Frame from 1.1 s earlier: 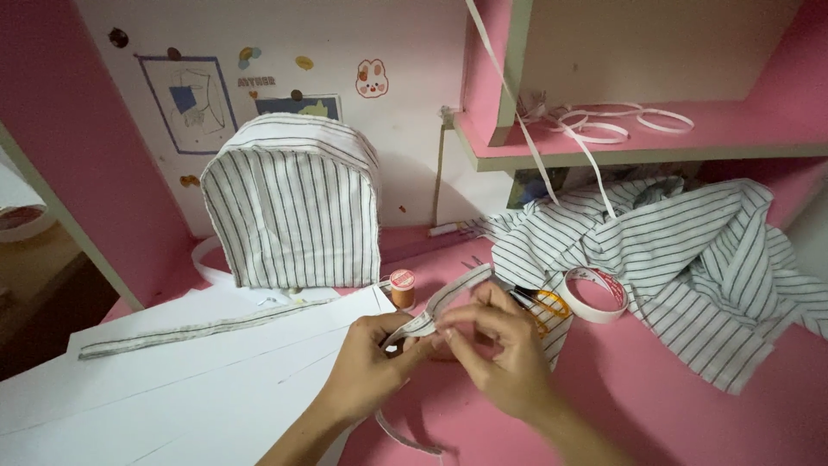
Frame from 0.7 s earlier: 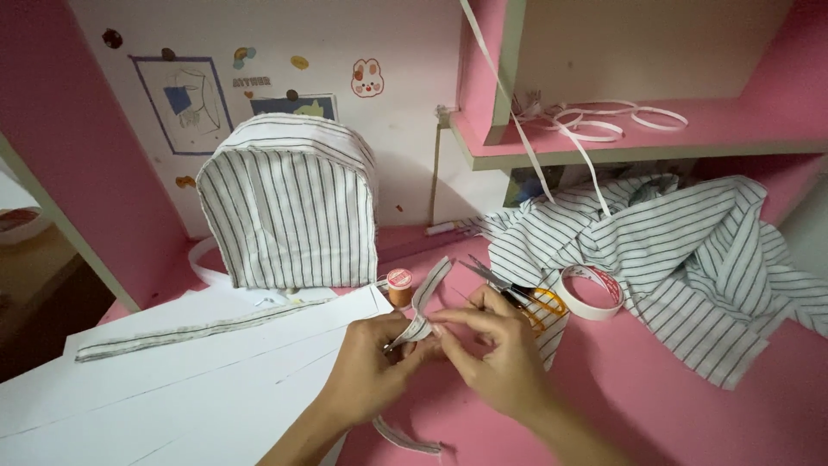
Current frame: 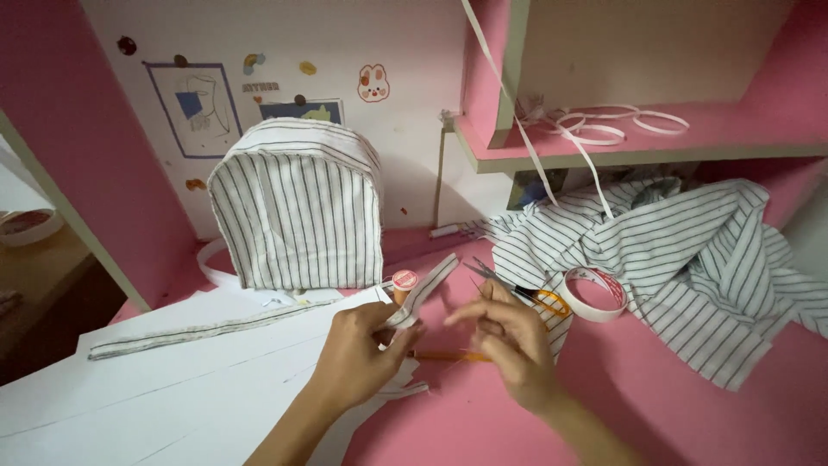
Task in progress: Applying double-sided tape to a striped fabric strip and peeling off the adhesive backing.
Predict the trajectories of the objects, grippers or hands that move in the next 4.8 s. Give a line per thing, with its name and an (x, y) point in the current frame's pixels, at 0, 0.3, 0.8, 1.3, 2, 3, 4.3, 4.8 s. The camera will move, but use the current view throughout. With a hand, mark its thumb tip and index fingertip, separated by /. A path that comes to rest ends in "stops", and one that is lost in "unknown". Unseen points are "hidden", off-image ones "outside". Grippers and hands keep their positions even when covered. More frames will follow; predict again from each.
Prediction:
striped fabric strip: (402, 318) (389, 310) (408, 315) (402, 320) (393, 313) (430, 340) (406, 316) (413, 319)
left hand: (419, 326)/(389, 346) (402, 299)/(407, 325) (421, 322)/(436, 329) (439, 334)/(440, 343) (412, 322)/(398, 343) (426, 339)/(433, 355) (416, 322)/(417, 311) (419, 323)/(421, 314)
right hand: (480, 337)/(448, 328) (429, 364)/(427, 284) (462, 315)/(462, 295) (441, 345)/(457, 301) (459, 311)/(454, 288) (453, 340)/(462, 361) (442, 333)/(431, 315) (445, 334)/(432, 318)

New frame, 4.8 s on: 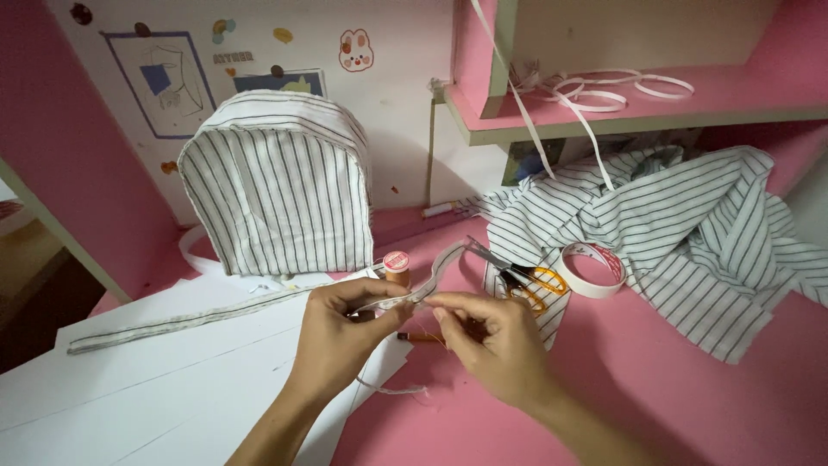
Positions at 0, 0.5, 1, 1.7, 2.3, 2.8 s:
striped fabric strip: (404, 302) (419, 303) (432, 301) (441, 297) (419, 328) (432, 341)
left hand: (410, 306)/(412, 297) (403, 315)/(417, 306) (430, 329)/(428, 317) (420, 316)/(439, 309) (424, 315)/(426, 322) (430, 320)/(428, 330)
right hand: (438, 317)/(424, 300) (438, 314)/(426, 307) (437, 309)/(434, 322) (447, 306)/(441, 303) (438, 305)/(437, 303) (434, 312)/(431, 312)

